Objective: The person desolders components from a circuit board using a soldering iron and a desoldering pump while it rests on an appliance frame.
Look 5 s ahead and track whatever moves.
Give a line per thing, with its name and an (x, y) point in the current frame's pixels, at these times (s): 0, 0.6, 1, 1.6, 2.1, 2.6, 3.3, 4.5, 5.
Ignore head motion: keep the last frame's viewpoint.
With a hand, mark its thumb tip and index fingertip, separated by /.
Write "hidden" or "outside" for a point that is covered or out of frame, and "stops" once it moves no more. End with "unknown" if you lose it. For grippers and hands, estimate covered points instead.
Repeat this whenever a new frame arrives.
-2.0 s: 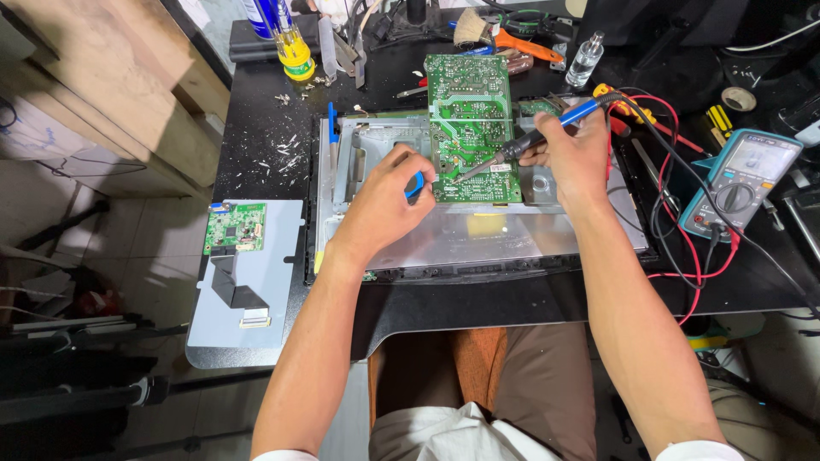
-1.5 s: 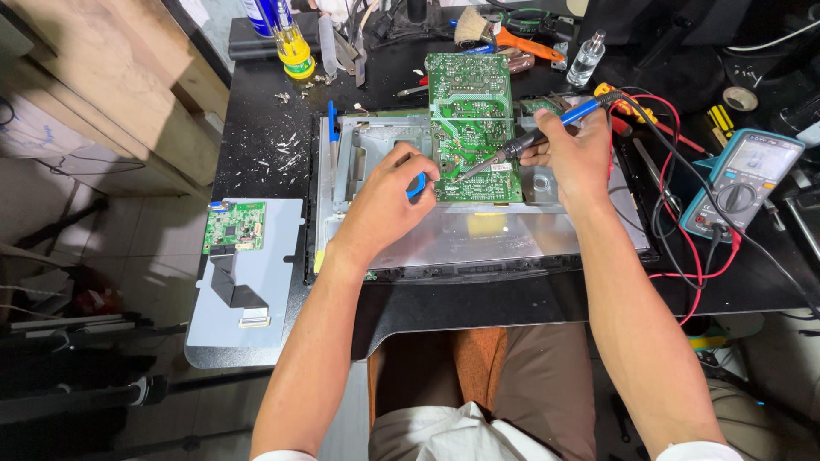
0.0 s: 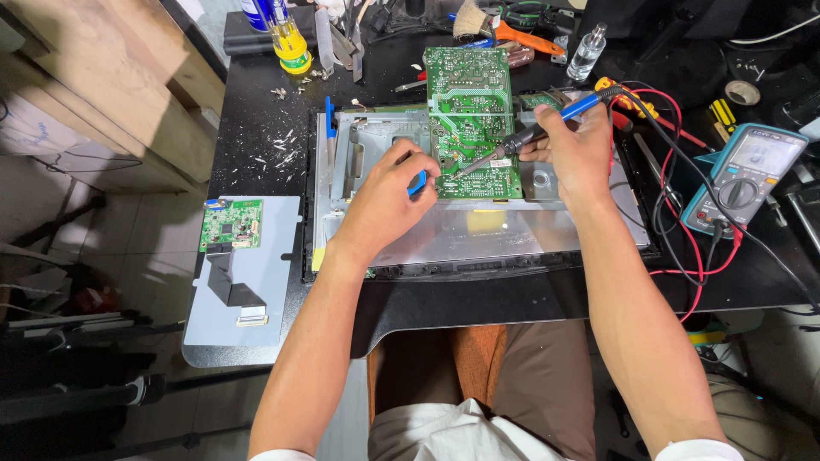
blue and black soldering iron: (536, 131) (536, 130) (535, 130) (535, 131) (533, 131) (536, 130) (538, 131) (535, 132) (548, 119)
blue solder wire spool: (416, 182) (417, 181) (416, 182) (416, 181) (416, 181) (416, 181) (416, 182) (418, 182) (379, 150)
left hand: (433, 187)/(435, 174) (433, 186)/(433, 173) (433, 186)/(433, 174) (431, 188)/(433, 175) (432, 184)/(433, 173) (431, 187)/(434, 174) (432, 187)/(434, 174) (433, 187)/(435, 174) (387, 163)/(378, 128)
right hand: (542, 107)/(563, 102) (542, 106)/(564, 102) (541, 106)/(563, 101) (543, 111)/(563, 101) (538, 104)/(564, 103) (540, 100)/(568, 103) (544, 98)/(569, 101) (541, 100)/(567, 101) (565, 86)/(584, 95)

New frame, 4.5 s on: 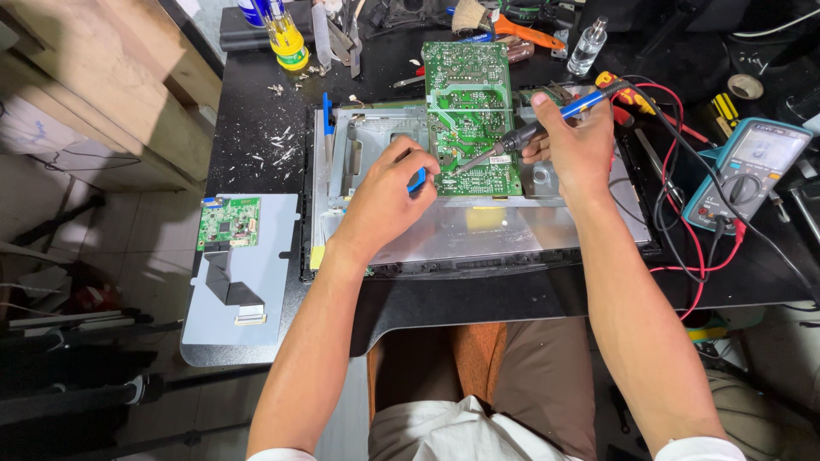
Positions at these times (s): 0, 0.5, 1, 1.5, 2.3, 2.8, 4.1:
blue and black soldering iron: (534, 128) (548, 114) (548, 91) (556, 74) (610, 120) (604, 129) (595, 135)
blue solder wire spool: (416, 179) (377, 147) (356, 139) (384, 155) (450, 134) (448, 151) (462, 170)
left hand: (432, 184)/(433, 171) (385, 160)/(376, 125) (373, 151)/(360, 114) (405, 160)/(400, 141) (465, 142)/(469, 117) (470, 152)/(461, 140) (474, 181)/(474, 158)
right hand: (540, 96)/(566, 97) (564, 82)/(584, 90) (572, 86)/(584, 77) (590, 66)/(626, 42) (636, 105)/(673, 81) (625, 113)/(658, 92) (611, 119)/(645, 101)

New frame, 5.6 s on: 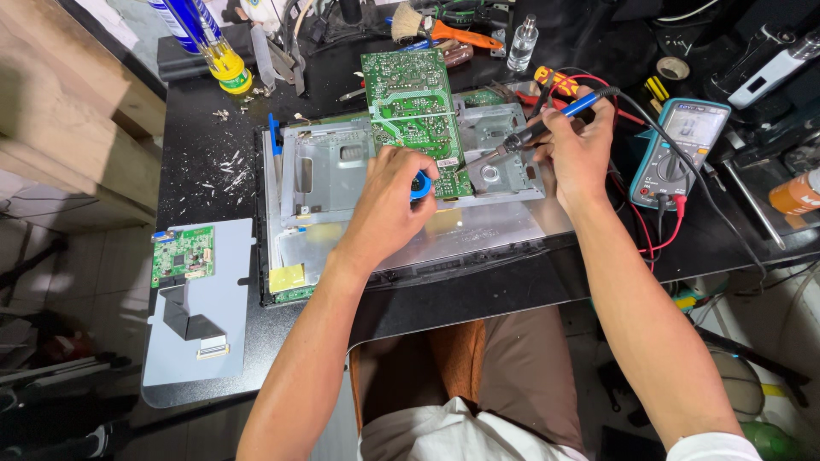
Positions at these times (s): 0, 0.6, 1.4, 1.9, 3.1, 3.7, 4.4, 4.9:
blue solder wire spool: (419, 186) (419, 185) (405, 152) (409, 161) (411, 165) stops
left hand: (432, 194)/(431, 175) (431, 194)/(430, 175) (426, 162)/(421, 146) (429, 171)/(425, 156) stops

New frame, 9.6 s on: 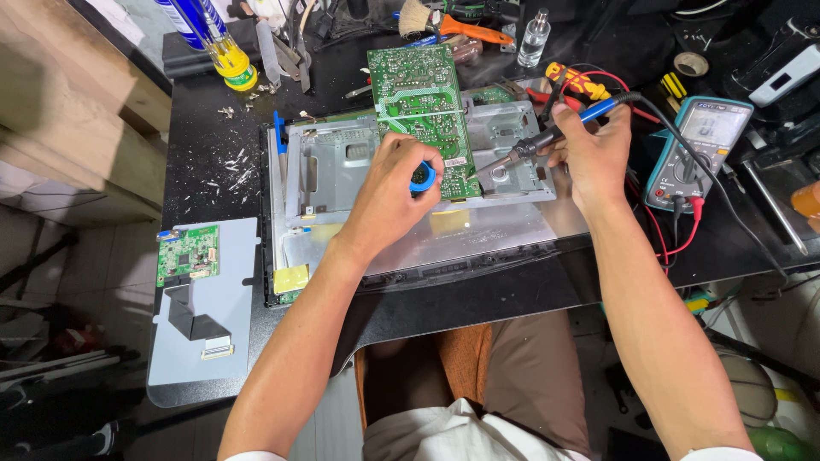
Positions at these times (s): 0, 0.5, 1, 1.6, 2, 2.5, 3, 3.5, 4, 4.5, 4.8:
blue and black soldering iron: (550, 134) (549, 134) (549, 134) (548, 135) (553, 137) (552, 137) (549, 137) (550, 136) (557, 128) (552, 113) (539, 108)
blue solder wire spool: (422, 177) (421, 176) (422, 176) (426, 177) (421, 172) (425, 176) (427, 178) (428, 178) (396, 156) (302, 140) (279, 146)
left hand: (436, 185)/(435, 170) (437, 185)/(436, 169) (436, 185)/(435, 170) (437, 186)/(437, 169) (437, 181)/(434, 167) (438, 186)/(437, 171) (440, 188)/(439, 171) (441, 187)/(440, 172) (419, 157)/(407, 142) (317, 132)/(311, 117) (291, 141)/(281, 125)
right hand: (560, 106)/(590, 103) (560, 103)/(591, 107) (560, 102)/(591, 109) (560, 102)/(592, 111) (566, 101)/(588, 108) (561, 104)/(590, 112) (561, 104)/(590, 110) (561, 105)/(589, 111) (574, 96)/(595, 108) (582, 94)/(591, 88) (569, 95)/(578, 84)

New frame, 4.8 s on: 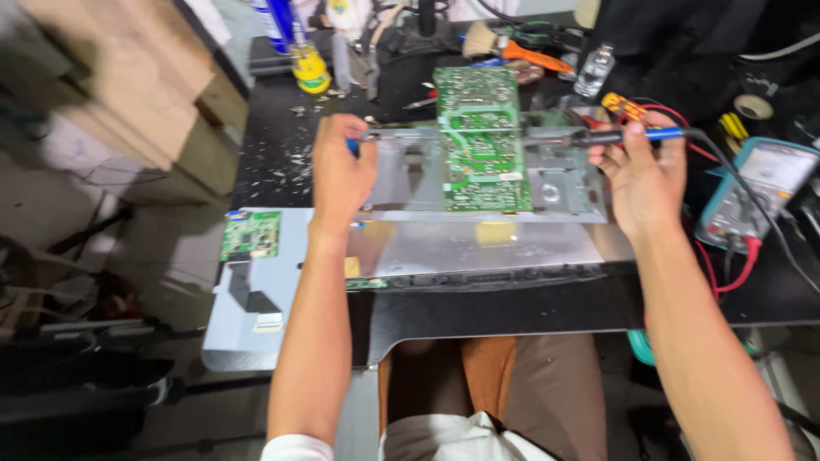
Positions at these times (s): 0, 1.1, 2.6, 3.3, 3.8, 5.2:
blue and black soldering iron: (602, 136) (602, 111) (557, 126) (560, 134) (560, 144) (553, 149)
blue solder wire spool: (352, 146) (409, 200) stops
blue and silver desoldering pump: (350, 149) (350, 149) (300, 118) (367, 127) (387, 136) (387, 136)
left hand: (365, 142)/(360, 126) (336, 151)/(328, 135) (303, 110)/(280, 77) (348, 115)/(361, 94) (369, 120)/(371, 102) (376, 122)/(390, 114)
right hand: (634, 126)/(644, 117) (632, 105)/(644, 99) (577, 124)/(599, 98) (582, 129)/(620, 91) (574, 139)/(606, 106) (570, 139)/(600, 119)

